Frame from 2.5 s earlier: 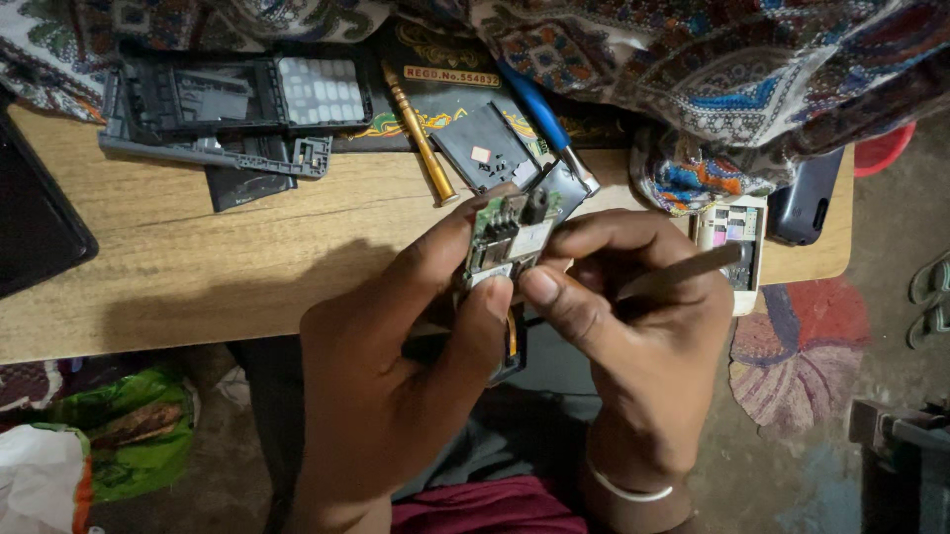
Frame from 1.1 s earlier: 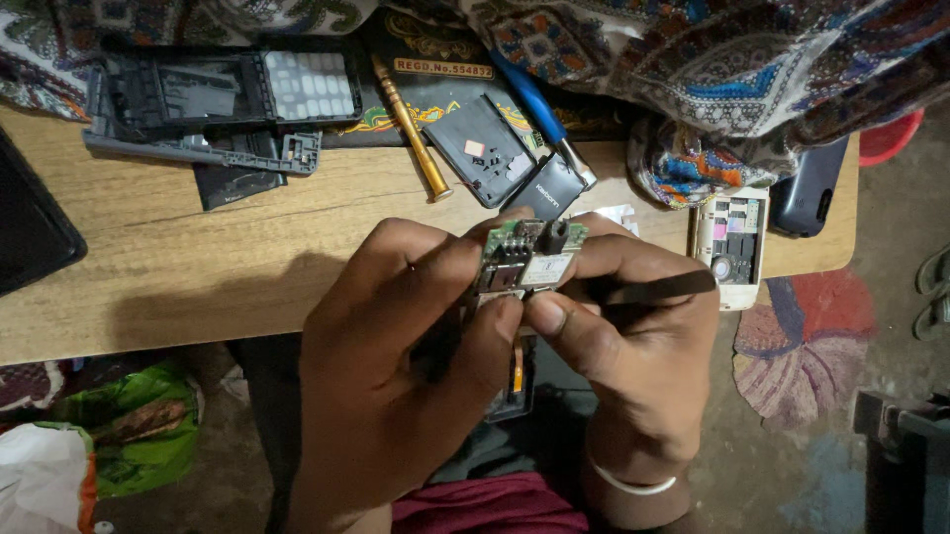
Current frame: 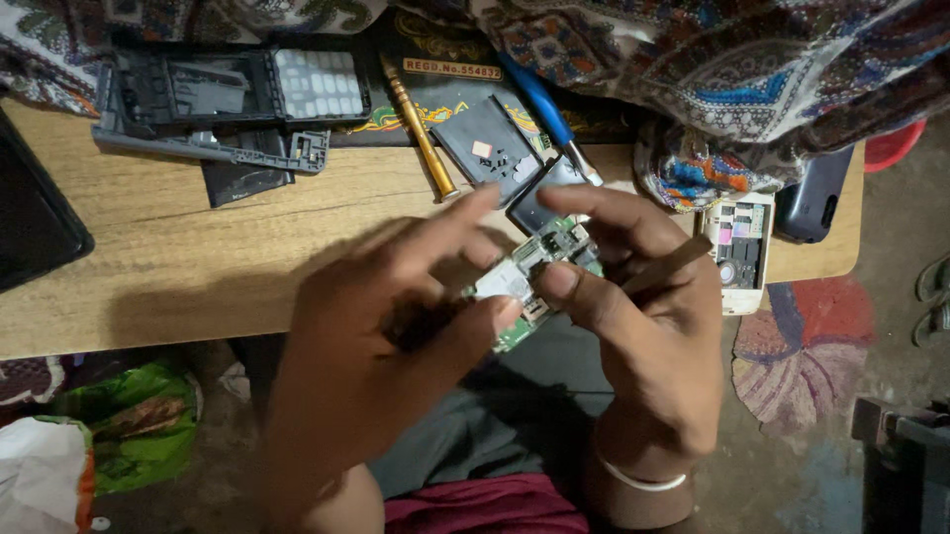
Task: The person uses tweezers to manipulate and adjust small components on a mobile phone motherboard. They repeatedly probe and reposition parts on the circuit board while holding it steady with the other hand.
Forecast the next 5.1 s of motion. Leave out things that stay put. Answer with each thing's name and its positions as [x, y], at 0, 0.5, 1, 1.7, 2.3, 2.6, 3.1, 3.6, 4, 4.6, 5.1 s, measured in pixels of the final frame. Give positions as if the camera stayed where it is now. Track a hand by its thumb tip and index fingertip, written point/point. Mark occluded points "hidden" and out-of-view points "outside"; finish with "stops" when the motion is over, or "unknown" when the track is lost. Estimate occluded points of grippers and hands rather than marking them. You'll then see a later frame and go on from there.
green phone motherboard with attached black speaker: [512, 291] [493, 237] [509, 222] [553, 256] [563, 269] [584, 279] [611, 285] [599, 277] [605, 276] [589, 266] [544, 256]
metal tweezers: [646, 276] [655, 270] [624, 297] [630, 304] [637, 317] [647, 317] [664, 334] [648, 319] [655, 315] [653, 308] [645, 317]
left hand: [512, 307]/[491, 191] [364, 247]/[337, 245] [481, 299]/[462, 257] [513, 325]/[498, 297] [520, 331]/[503, 306] [547, 333]/[527, 309] [567, 348]/[550, 326] [552, 340]/[538, 315] [556, 345]/[542, 328] [542, 328]/[530, 306] [506, 311]/[499, 302]
right hand: [560, 282]/[566, 210] [557, 278]/[583, 214] [513, 300]/[552, 216] [563, 303]/[566, 274] [566, 321]/[566, 293] [591, 330]/[581, 273] [618, 331]/[605, 273] [614, 332]/[591, 276] [604, 335]/[602, 257] [596, 309]/[587, 270] [579, 302]/[553, 281]

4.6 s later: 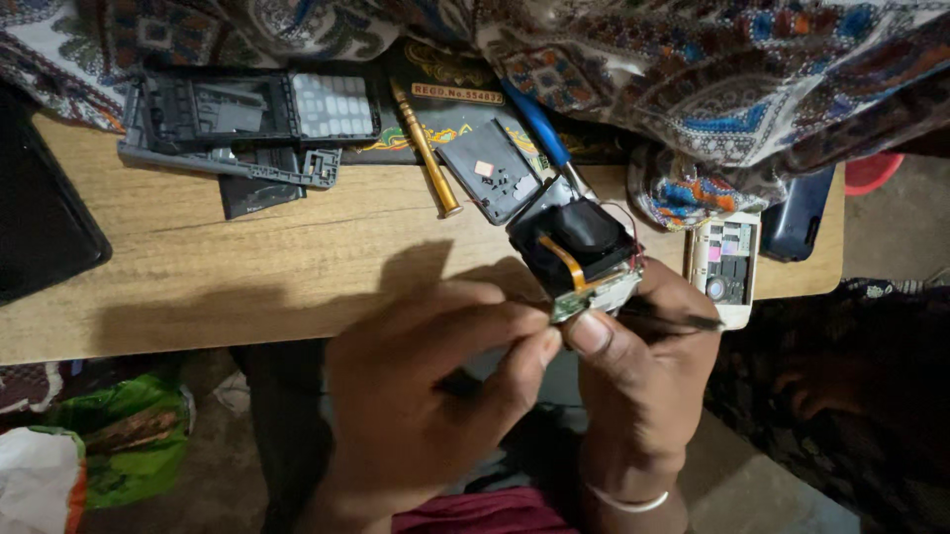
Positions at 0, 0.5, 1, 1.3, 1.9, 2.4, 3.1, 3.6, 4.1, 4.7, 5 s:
green phone motherboard with attached black speaker: [589, 276] [546, 266] [546, 278] [548, 266] [540, 265] [530, 261] [526, 258] [480, 274] [427, 250] [423, 260] [425, 259]
metal tweezers: [650, 317] [642, 326] [645, 354] [649, 327] [641, 322] [638, 319] [633, 314] [611, 322] [550, 270] [532, 263] [538, 265]
left hand: [544, 334]/[532, 313] [510, 318]/[503, 310] [512, 336]/[501, 318] [512, 340]/[503, 309] [504, 335]/[501, 298] [467, 298]/[489, 281] [464, 287]/[488, 298] [380, 240]/[443, 233] [388, 237]/[353, 163] [383, 272]/[338, 228] [382, 274]/[327, 218]
right hand: [596, 318]/[588, 280] [579, 311]/[555, 291] [570, 325]/[551, 305] [585, 308]/[560, 281] [580, 305]/[558, 277] [570, 301]/[550, 265] [565, 296]/[549, 262] [537, 293]/[505, 277] [499, 281]/[489, 239] [486, 267]/[483, 234] [488, 269]/[491, 226]

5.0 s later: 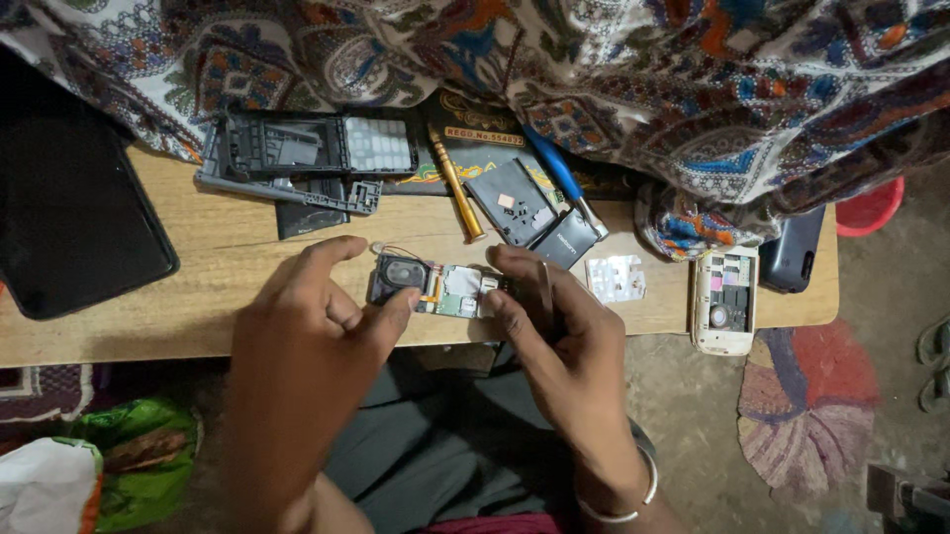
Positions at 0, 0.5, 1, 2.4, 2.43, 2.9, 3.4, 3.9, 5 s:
metal tweezers: [545, 297] [590, 371] [556, 345] [531, 350] stops
left hand: [407, 302]/[363, 251] [450, 341]/[438, 258] [444, 333]/[433, 260] [427, 321]/[436, 263] [427, 322]/[437, 265] [432, 322]/[442, 265] stops
right hand: [501, 299]/[504, 262] [688, 328]/[604, 335] [525, 349]/[538, 317] [489, 347]/[506, 332] stops

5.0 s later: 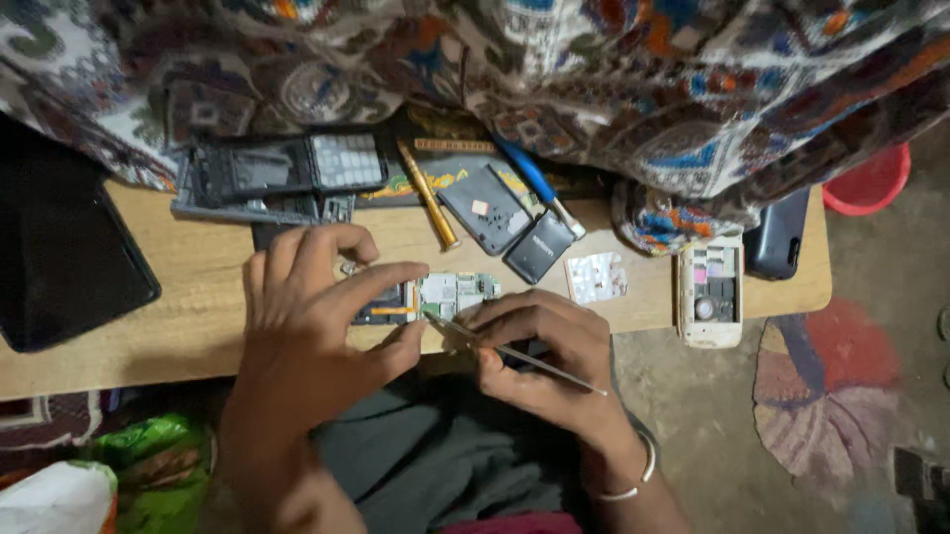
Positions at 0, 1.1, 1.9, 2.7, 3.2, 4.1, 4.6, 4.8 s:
left hand: [413, 332]/[419, 271] [411, 334]/[415, 271] [418, 350]/[405, 241] [415, 333]/[424, 253] [415, 333]/[427, 258] stops

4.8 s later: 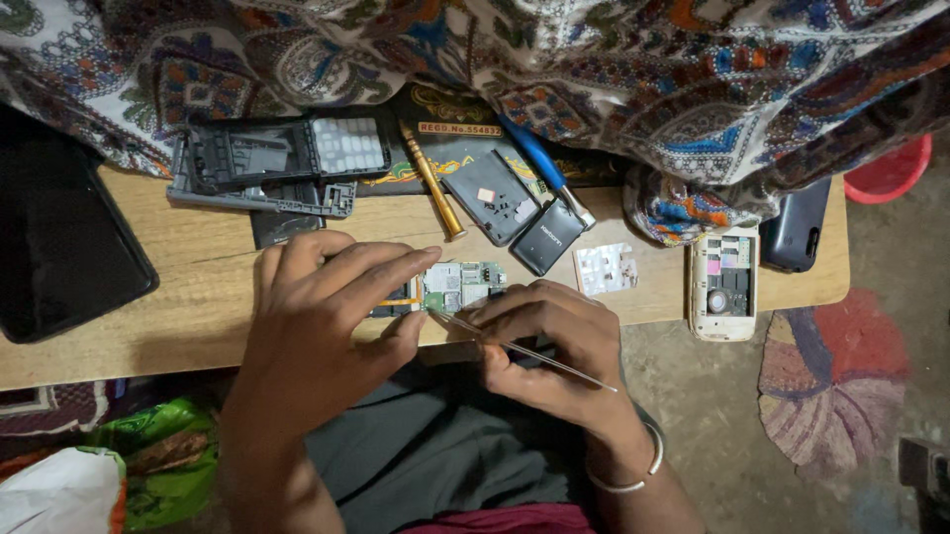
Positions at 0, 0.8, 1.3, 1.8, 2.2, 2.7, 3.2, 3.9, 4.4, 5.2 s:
right hand: [476, 347]/[493, 335] [476, 349]/[492, 336] [475, 351]/[492, 338] [474, 353]/[492, 335] [474, 355]/[484, 336] [475, 358]/[483, 340] [475, 356]/[483, 341] [475, 356]/[485, 349] [472, 361]/[486, 348] [473, 370]/[480, 351]

